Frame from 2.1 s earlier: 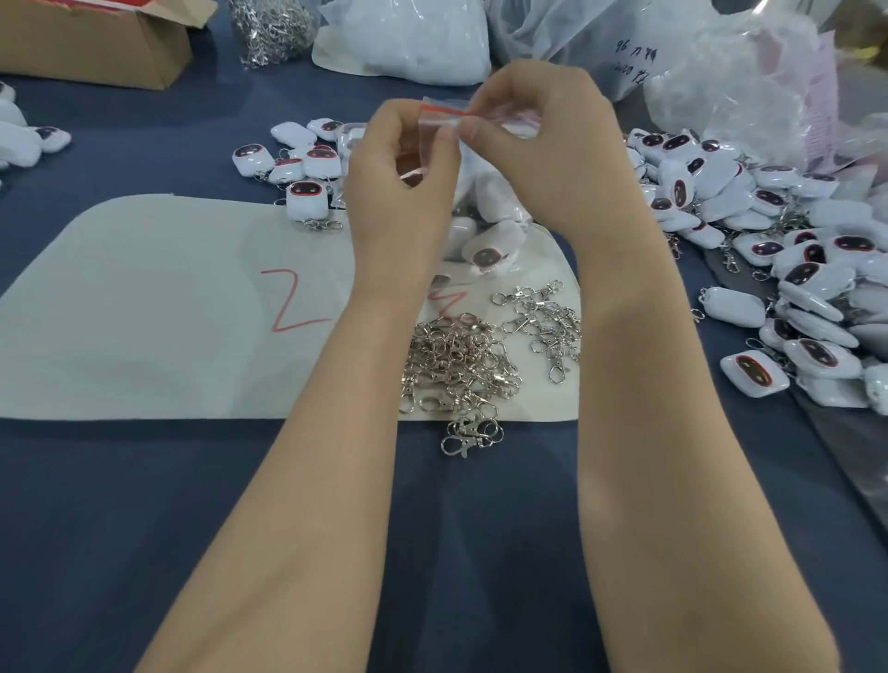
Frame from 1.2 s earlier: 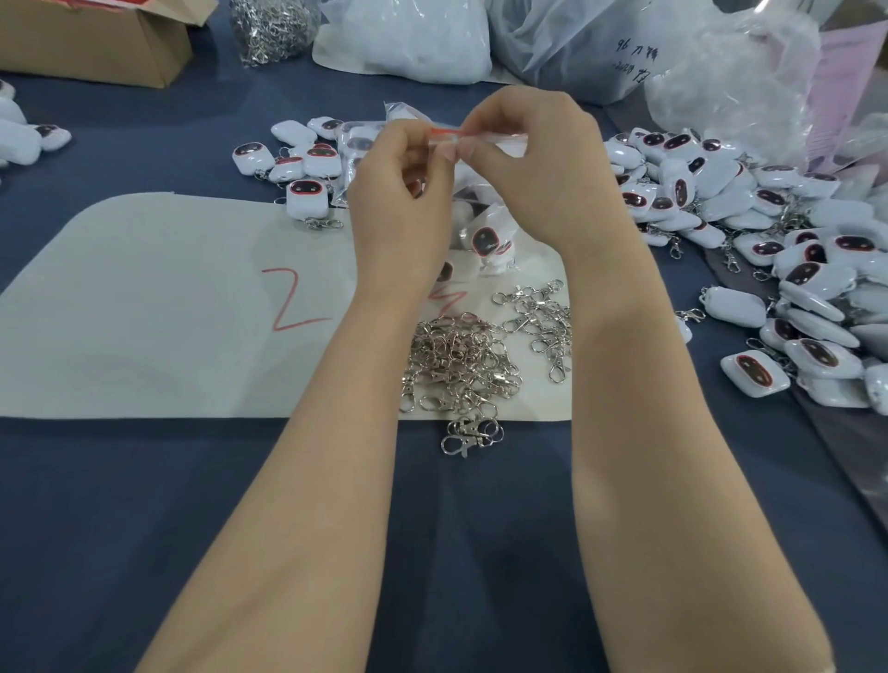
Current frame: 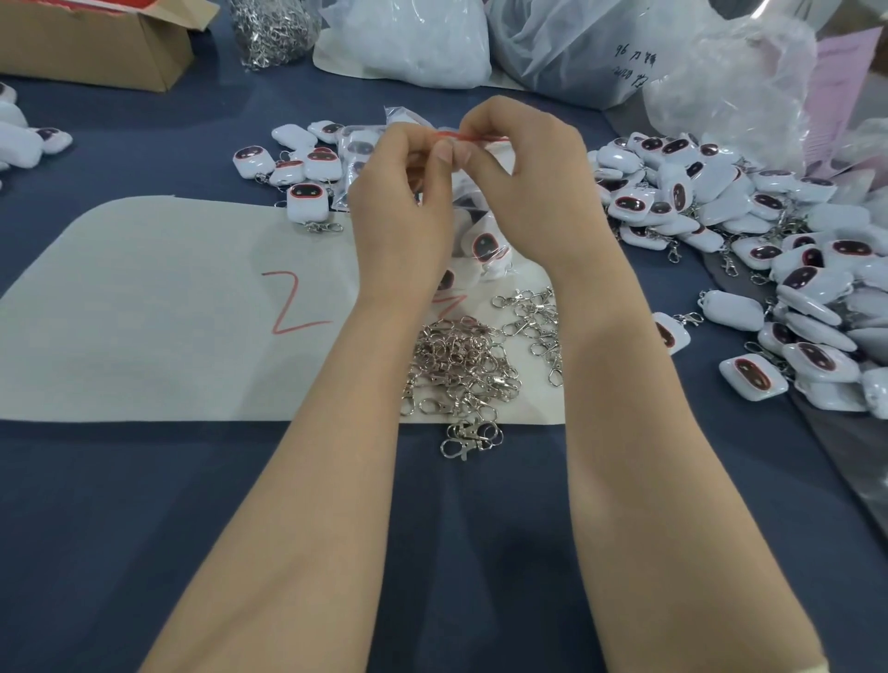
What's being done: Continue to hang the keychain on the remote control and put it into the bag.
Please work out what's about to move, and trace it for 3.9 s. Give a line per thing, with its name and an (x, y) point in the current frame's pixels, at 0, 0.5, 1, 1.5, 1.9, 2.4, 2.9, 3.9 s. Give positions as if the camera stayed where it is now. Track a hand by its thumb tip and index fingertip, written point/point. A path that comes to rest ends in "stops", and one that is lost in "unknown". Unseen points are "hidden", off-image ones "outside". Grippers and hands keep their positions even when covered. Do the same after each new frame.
clear zip bag full of white remotes: (475, 232) (477, 227) (476, 223) (524, 176) (475, 227) (456, 172) (438, 112) (439, 125)
left hand: (434, 144)/(445, 149) (416, 143)/(428, 148) (445, 131)/(415, 122) (535, 245)/(509, 234) (439, 207)/(440, 216) (424, 117)/(416, 124) (456, 128)/(442, 122) (497, 214)/(516, 219)
right hand: (454, 135)/(451, 138) (552, 168)/(549, 168) (504, 120)/(493, 142) (610, 141)/(610, 147) (513, 179)/(503, 205) (479, 163)/(469, 163) (459, 175)/(463, 172) (519, 196)/(516, 183)

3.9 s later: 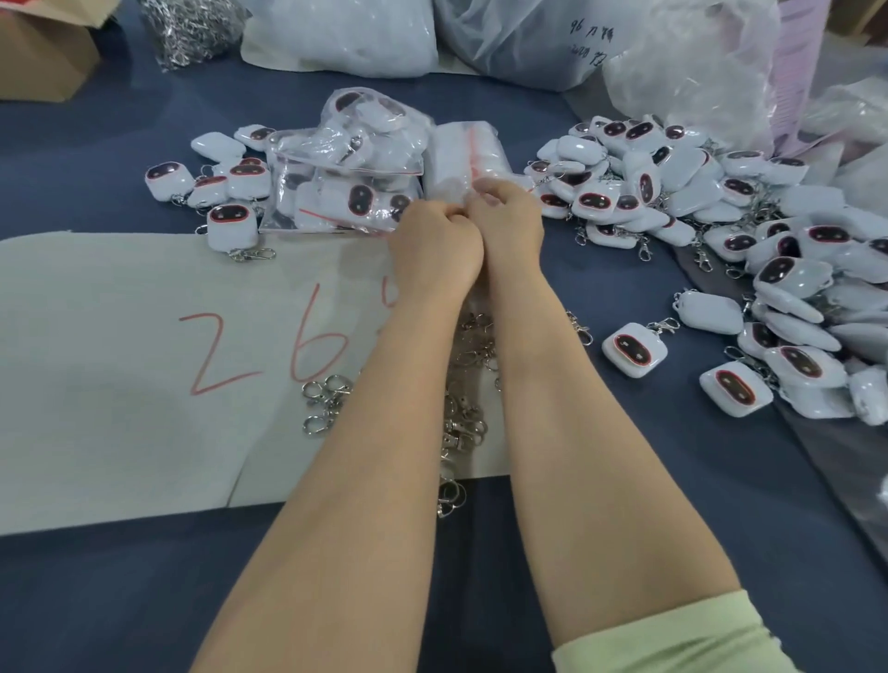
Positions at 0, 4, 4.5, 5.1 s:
clear zip bag with red seal: hidden (448, 85) (426, 244) (367, 228)
left hand: (448, 224)/(472, 227) (389, 86)/(460, 133) (421, 223)/(415, 226) (282, 208)/(203, 152)
right hand: (474, 200)/(470, 184) (591, 146)/(581, 120) (457, 224)/(445, 230) (456, 236)/(432, 242)

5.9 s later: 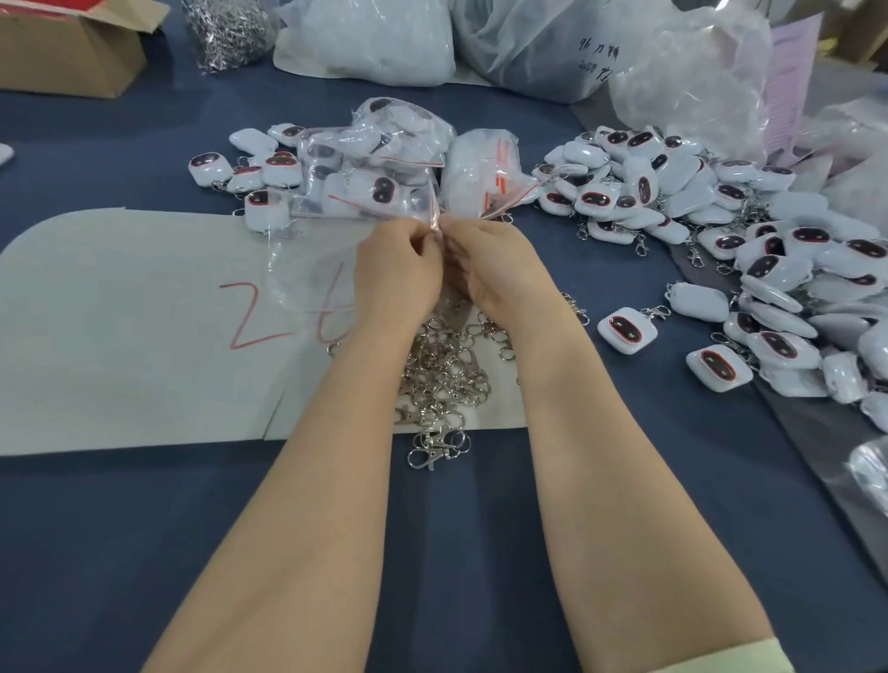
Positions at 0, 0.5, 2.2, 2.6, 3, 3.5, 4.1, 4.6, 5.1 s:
clear zip bag with red seal: (344, 261) (347, 261) (339, 292) stops
handful of white remotes: (604, 198) (604, 198) (648, 193) (607, 225) (591, 241) (589, 269) (596, 275) (592, 289) (591, 291)
left hand: (431, 229)/(437, 233) (448, 235)/(445, 249) (608, 135)/(599, 137) (574, 113)/(564, 139) (563, 124)/(549, 151) (551, 179)/(539, 178) (579, 200)/(575, 195) (593, 223)/(584, 212) (589, 216)/(577, 210)
right hand: (437, 226)/(425, 245) (447, 211)/(448, 253) unknown

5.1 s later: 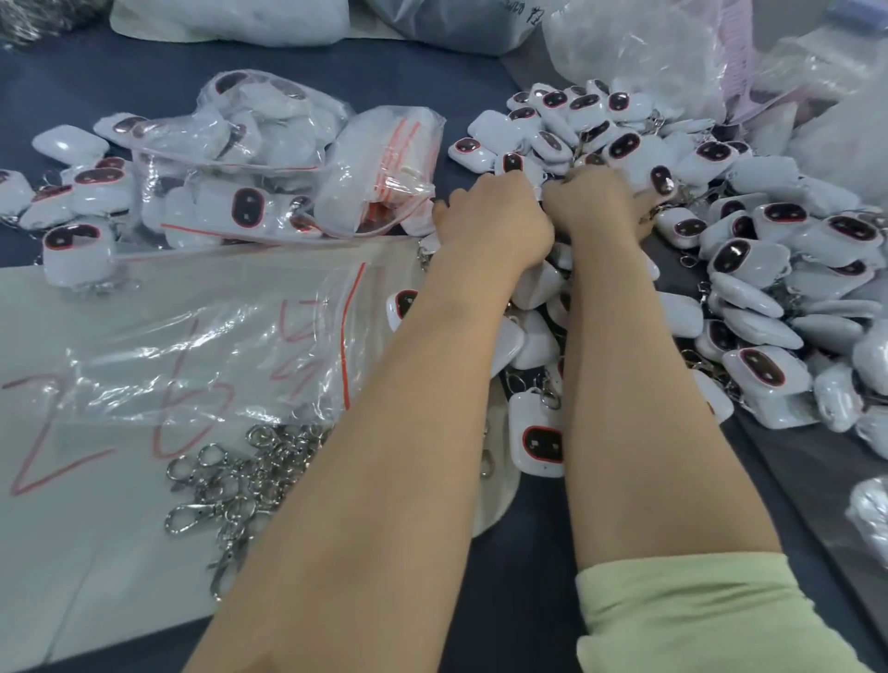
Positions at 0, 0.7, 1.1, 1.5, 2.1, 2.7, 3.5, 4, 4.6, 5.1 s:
handful of white remotes: (538, 303) (528, 308) (497, 319) (454, 320) (513, 325) stops
white remote with keychain: hidden hidden hidden hidden (322, 244) (277, 234) (329, 229) (322, 226) (307, 229) (302, 218)
left hand: (526, 212)/(513, 201) (505, 213)/(502, 213) (422, 236)/(454, 220) (306, 241)/(338, 218) (313, 251)/(316, 240) (276, 249)/(276, 239) (301, 240)/(318, 244) (298, 245)/(304, 229) (288, 242)/(301, 237) (266, 247)/(289, 225)
right hand: (567, 190)/(574, 184) (528, 190)/(512, 184) (504, 215)/(477, 188) (436, 247)/(452, 216) (343, 194)/(341, 233) (348, 204)/(335, 208) (300, 232)/(294, 239) (294, 234)/(295, 231) (311, 226)/(276, 231) (290, 252)/(286, 224)

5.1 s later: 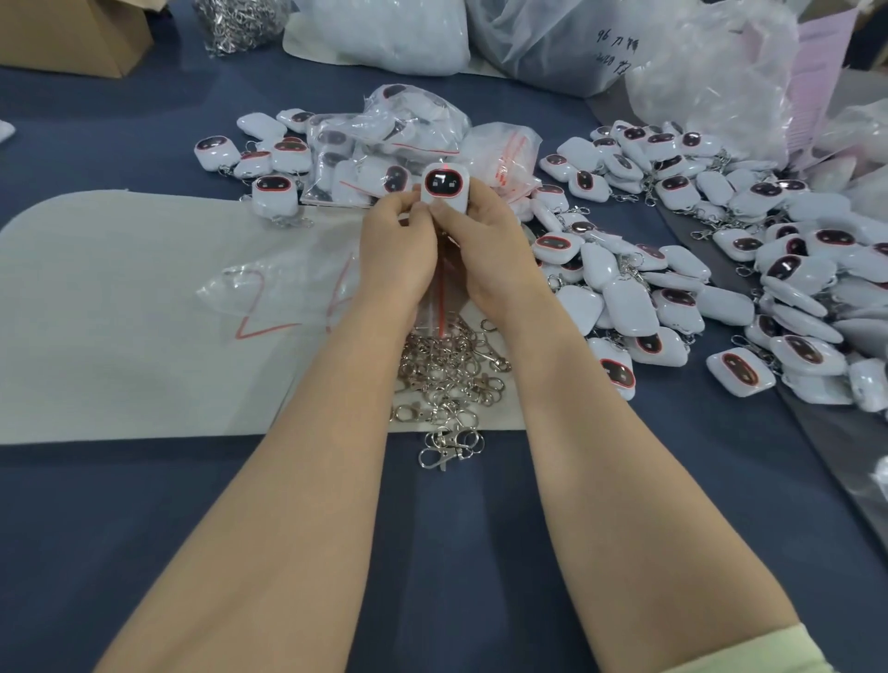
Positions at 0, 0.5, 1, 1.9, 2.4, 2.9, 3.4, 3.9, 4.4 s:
clear zip bag with red seal: (319, 271) (302, 271) (323, 260) (322, 250) (393, 142) (349, 126) (324, 236) (324, 236) (313, 240)
white remote with keychain: (444, 187) (492, 178) (443, 200) hidden hidden (299, 239) (273, 254) stops
white remote with keychain: hidden hidden hidden hidden (487, 232) (487, 228) (472, 187) (461, 186) (450, 210)
left hand: (417, 203)/(431, 193) (425, 256)/(390, 247) (401, 214)/(399, 204) (414, 223)/(400, 212) (358, 110)/(358, 92) (379, 27)/outside (427, 242)/(401, 224) (428, 243)/(401, 224) (409, 228)/(384, 213)
right hand: (430, 212)/(427, 193) (475, 194)/(480, 187) (442, 210)/(436, 205) (493, 214)/(476, 216) (508, 175)/(495, 188) (490, 229)/(507, 193) (469, 185)/(468, 176) (442, 197)/(456, 182) (454, 199)/(433, 200)

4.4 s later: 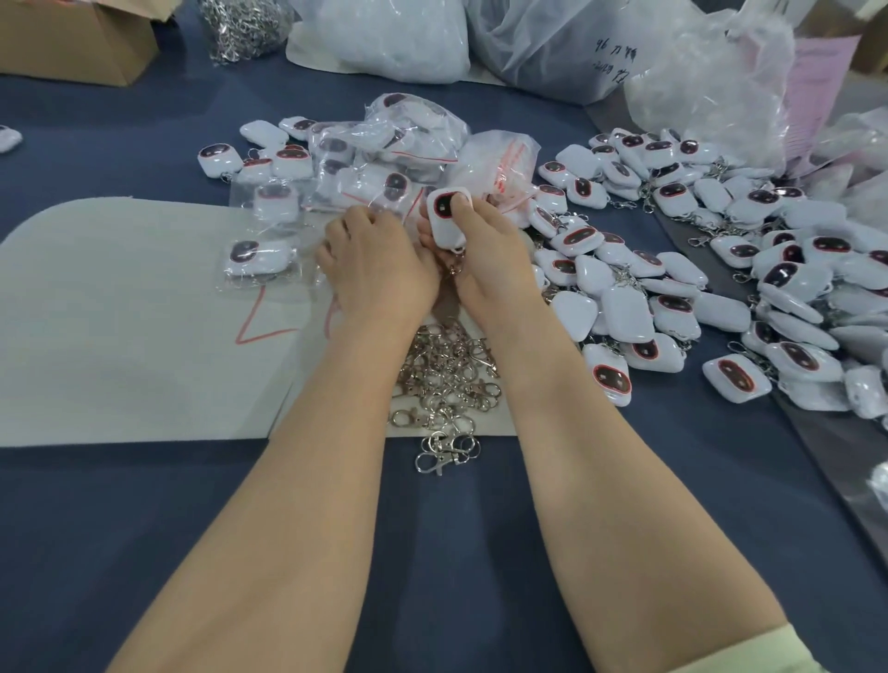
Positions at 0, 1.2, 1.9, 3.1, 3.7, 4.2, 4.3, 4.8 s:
white remote with keychain: (448, 216) (450, 198) hidden (335, 251) stops
left hand: (408, 234)/(384, 220) (410, 219)/(411, 221) (383, 176)/(377, 169) (424, 223)/(411, 211) (446, 206)/(441, 225) (414, 189)/(414, 190) (414, 184)/(420, 196) (417, 181)/(409, 181)
right hand: (452, 206)/(432, 207) (442, 200)/(477, 191) (428, 199)/(418, 200) (491, 265)/(482, 239) (464, 197)/(458, 174) (451, 213)/(444, 185) (463, 211)/(454, 183) (436, 218)/(454, 188)

